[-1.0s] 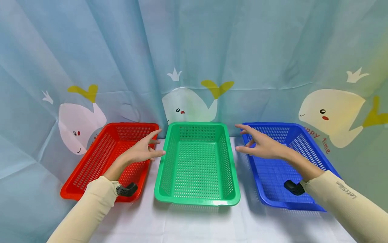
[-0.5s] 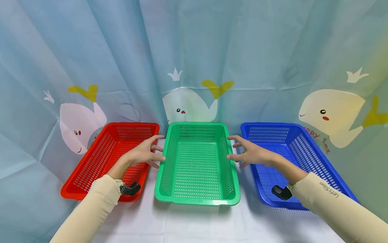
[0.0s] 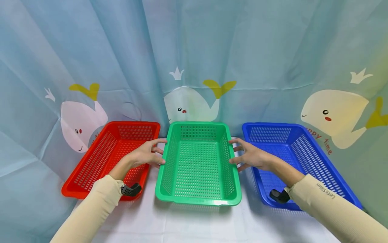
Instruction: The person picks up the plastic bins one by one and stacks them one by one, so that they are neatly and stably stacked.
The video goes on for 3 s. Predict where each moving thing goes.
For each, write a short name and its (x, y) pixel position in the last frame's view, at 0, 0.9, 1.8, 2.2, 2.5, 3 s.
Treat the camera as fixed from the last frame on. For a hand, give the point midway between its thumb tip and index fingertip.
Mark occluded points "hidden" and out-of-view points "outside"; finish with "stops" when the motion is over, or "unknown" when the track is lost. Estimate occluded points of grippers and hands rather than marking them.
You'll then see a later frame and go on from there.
green plastic basket: (198, 164) (198, 164) (197, 157) (195, 149) (194, 148) (174, 148)
left hand: (174, 151) (174, 154) (169, 148) (162, 140) (162, 140) (141, 139)
right hand: (236, 151) (238, 153) (240, 145) (241, 136) (240, 135) (221, 135)

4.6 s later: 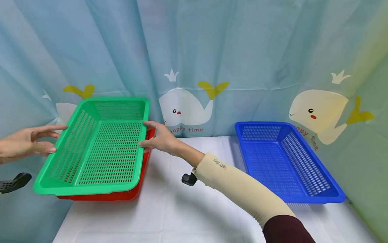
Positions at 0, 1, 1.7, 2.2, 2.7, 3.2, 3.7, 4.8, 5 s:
green plastic basket: (102, 148) (109, 158) (111, 158) (111, 158) (111, 159) stops
left hand: (72, 137) (84, 148) (84, 150) (85, 150) (86, 151) (87, 149) (86, 148) (89, 153) (90, 153)
right hand: (148, 133) (150, 145) (150, 146) (150, 146) stops

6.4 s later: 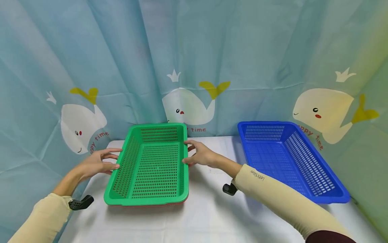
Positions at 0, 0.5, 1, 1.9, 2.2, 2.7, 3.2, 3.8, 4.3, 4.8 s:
green plastic basket: (152, 165) (172, 163) (188, 161) (194, 161) stops
red plastic basket: (153, 168) (172, 166) (188, 164) (194, 164) stops
left hand: (128, 158) (147, 156) (163, 154) (170, 152) (170, 151) (170, 133) (194, 124) (227, 126) (250, 130) (257, 134)
right hand: (191, 152) (210, 150) (226, 149) (232, 149) (233, 147) (238, 131) (249, 125) (281, 124) (313, 120) (319, 124)

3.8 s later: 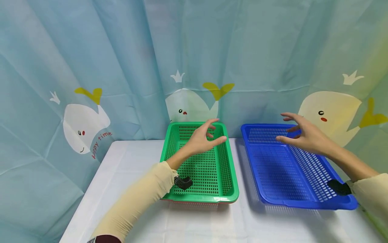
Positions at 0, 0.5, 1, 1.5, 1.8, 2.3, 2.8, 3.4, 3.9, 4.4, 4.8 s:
blue plastic basket: (289, 165) (289, 165) (289, 165) (289, 165) (289, 165) (289, 165) (289, 165) (289, 165) (288, 162) (289, 152) (289, 144)
left hand: (230, 128) (254, 132) (261, 137) (264, 143) (263, 148) (261, 153) (261, 154) (261, 153) (261, 150) (261, 138) (258, 129)
right hand: (286, 127) (319, 123) (325, 128) (327, 143) (326, 147) (325, 151) (324, 152) (325, 152) (327, 149) (333, 138) (339, 128)

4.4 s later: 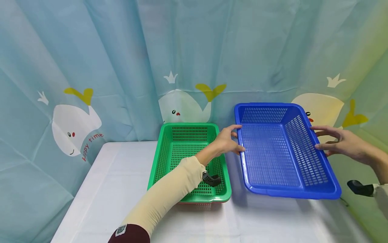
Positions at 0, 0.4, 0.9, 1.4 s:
blue plastic basket: (278, 151) (279, 143) stops
left hand: (252, 138) (249, 130) stops
right hand: (319, 137) (324, 128) stops

